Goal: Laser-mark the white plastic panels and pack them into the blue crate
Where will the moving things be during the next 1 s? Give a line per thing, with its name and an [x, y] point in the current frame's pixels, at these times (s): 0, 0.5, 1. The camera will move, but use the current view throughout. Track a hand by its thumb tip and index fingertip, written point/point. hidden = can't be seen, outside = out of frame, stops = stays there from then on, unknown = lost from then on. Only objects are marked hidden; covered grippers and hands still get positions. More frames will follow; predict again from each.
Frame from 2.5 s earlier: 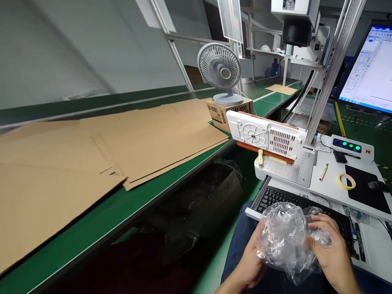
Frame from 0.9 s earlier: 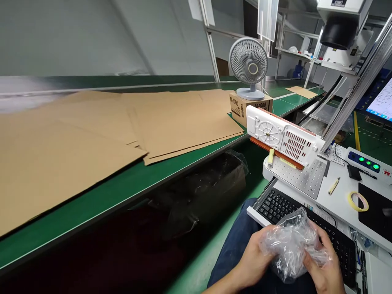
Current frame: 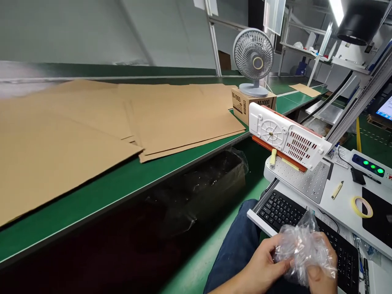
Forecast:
clear plastic bag: [303, 249] [329, 206] [309, 168]
left hand: [298, 263]/[299, 249] [263, 165]/[260, 162] [261, 125]/[253, 117]
right hand: [303, 252]/[306, 244] [327, 200]/[334, 192] [309, 159]/[319, 156]

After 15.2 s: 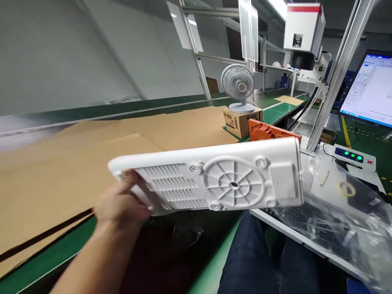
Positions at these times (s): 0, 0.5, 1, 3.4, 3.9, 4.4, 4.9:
white plastic panel: hidden [235, 123] [213, 170] [264, 214] [261, 159] [268, 144] [270, 141]
clear plastic bag: hidden hidden [344, 229] [337, 239] [329, 216] [316, 200] [308, 190]

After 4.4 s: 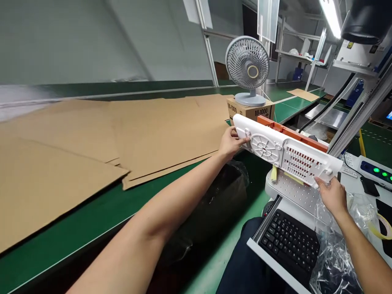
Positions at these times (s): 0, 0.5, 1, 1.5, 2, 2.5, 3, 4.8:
clear plastic bag: [362, 271] [339, 234] [337, 231] [337, 229] outside hidden hidden outside
left hand: [252, 139]/[240, 128] [256, 137]/[246, 127] [258, 135]/[248, 124] [257, 136]/[249, 128] [259, 147]/[250, 137] [293, 271]/[298, 262] outside/[343, 288] unknown

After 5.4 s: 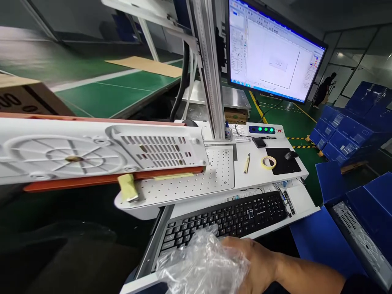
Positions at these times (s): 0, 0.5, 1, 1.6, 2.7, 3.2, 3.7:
white plastic panel: [104, 151] [104, 151] [104, 151] [104, 151] [97, 143] [102, 143] [101, 143]
clear plastic bag: [202, 265] [239, 232] [211, 253] [200, 244] [194, 167] [191, 166] [191, 166]
right hand: outside/[206, 263] [239, 223]/[249, 205] [215, 250]/[220, 224] [188, 242]/[202, 218] [175, 153]/[193, 147] stops

